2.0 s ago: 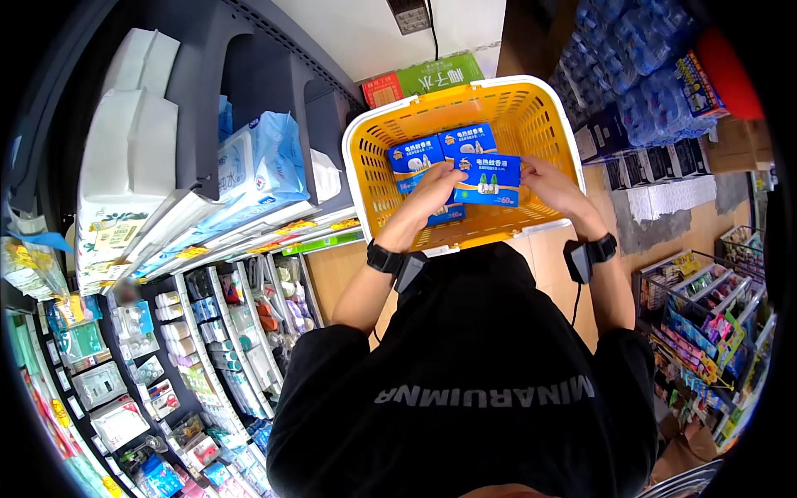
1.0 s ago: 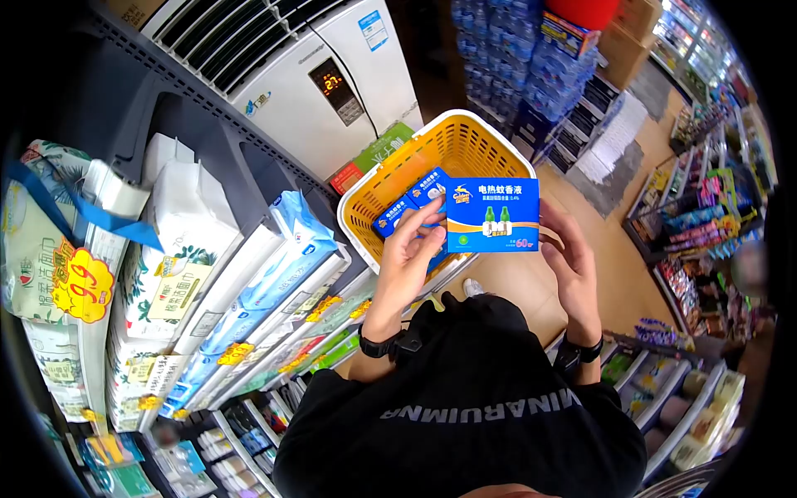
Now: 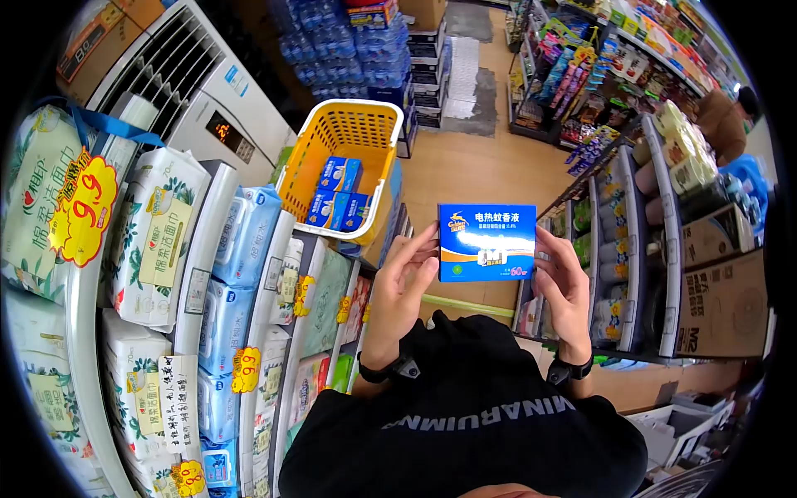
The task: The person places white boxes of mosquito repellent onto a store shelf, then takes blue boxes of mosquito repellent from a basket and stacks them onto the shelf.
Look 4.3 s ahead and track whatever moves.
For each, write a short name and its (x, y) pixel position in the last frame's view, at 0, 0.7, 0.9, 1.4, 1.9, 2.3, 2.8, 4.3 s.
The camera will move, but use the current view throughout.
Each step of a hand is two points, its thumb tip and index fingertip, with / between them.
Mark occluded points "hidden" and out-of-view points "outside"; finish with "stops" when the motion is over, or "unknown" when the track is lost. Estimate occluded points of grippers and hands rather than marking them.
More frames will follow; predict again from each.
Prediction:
blue mosquito repellent box: (487, 243) (588, 370) (605, 404) (653, 440) (659, 455) (683, 437) (714, 412) (744, 346)
left hand: (437, 261)/(433, 226) (548, 390)/(546, 358) (573, 424)/(572, 396) (628, 455)/(645, 429) (639, 465)/(656, 440) (670, 444)/(685, 423) (703, 421)/(715, 401) (733, 365)/(740, 348)
right hand: (538, 274)/(538, 230) (616, 390)/(626, 358) (625, 418)/(637, 392) (649, 459)/(668, 437) (652, 475)/(671, 455) (676, 456)/(691, 438) (708, 429)/(719, 413) (734, 374)/(744, 360)

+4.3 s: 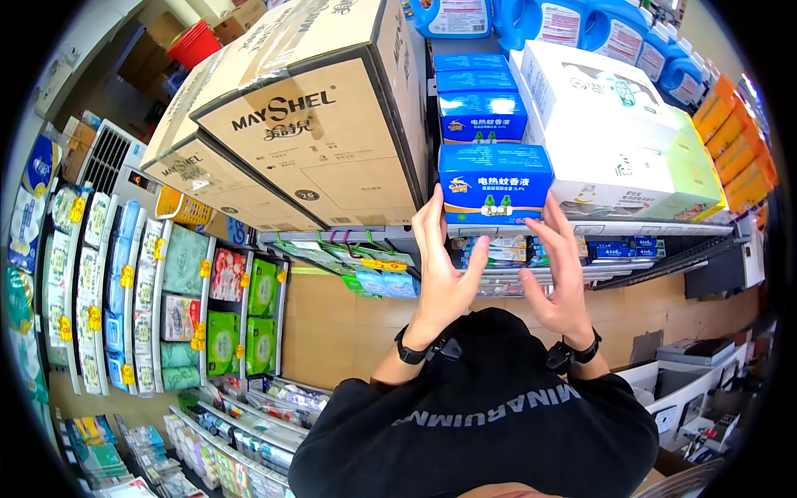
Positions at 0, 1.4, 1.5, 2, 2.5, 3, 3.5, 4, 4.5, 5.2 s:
blue mosquito repellent box: (494, 183) (491, 170) (492, 168) (490, 148) (492, 148) (491, 147) (491, 149) (491, 157) stops
left hand: (482, 239)/(440, 187) (495, 192)/(492, 151) (497, 187)/(492, 149) (495, 170)/(487, 135) (502, 171)/(487, 121) (499, 168)/(488, 111) (501, 171)/(489, 114) (513, 188)/(498, 123) (311, 315)/(300, 282) (195, 393)/(182, 377)
right hand: (529, 269)/(530, 220) (596, 114)/(574, 96) (544, 46)/(533, 38) (479, 52)/(479, 28) (472, 57)/(471, 39) (476, 74)/(480, 61) (484, 80)/(482, 66) (466, 48)/(463, 28) (496, 381)/(454, 330) (228, 371)/(204, 350)

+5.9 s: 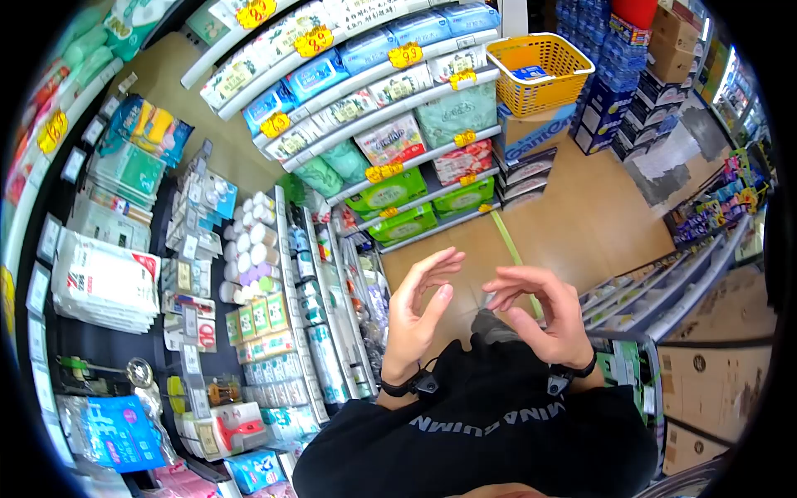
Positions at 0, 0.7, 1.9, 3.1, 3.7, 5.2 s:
blue mosquito repellent box: hidden (533, 72) (533, 72) (529, 93) (528, 103) (542, 36)
left hand: (452, 288)/(448, 249) (534, 116)/(533, 101) (550, 59)/(548, 62) (523, 82)/(524, 90) (522, 90)/(515, 101) (528, 29)/(525, 28)
right hand: (512, 309)/(504, 265) (587, 132)/(583, 110) (566, 57)/(559, 54) (540, 90)/(542, 89) (540, 97)/(538, 100) (566, 43)/(559, 45)

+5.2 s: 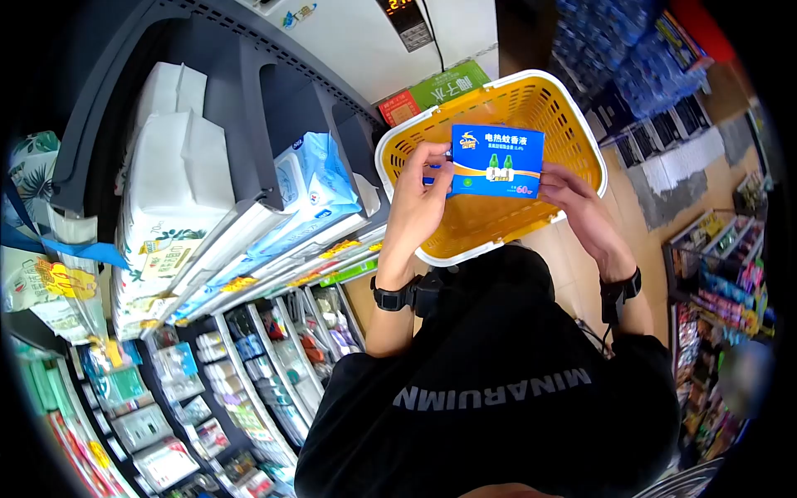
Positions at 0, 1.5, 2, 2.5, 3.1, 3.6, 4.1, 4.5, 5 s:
blue mosquito repellent box: (496, 162) outside outside outside outside outside outside outside outside
left hand: (452, 167)/(449, 151) outside outside outside outside outside outside outside outside
right hand: (550, 189)/(538, 169) outside outside outside outside outside outside outside outside

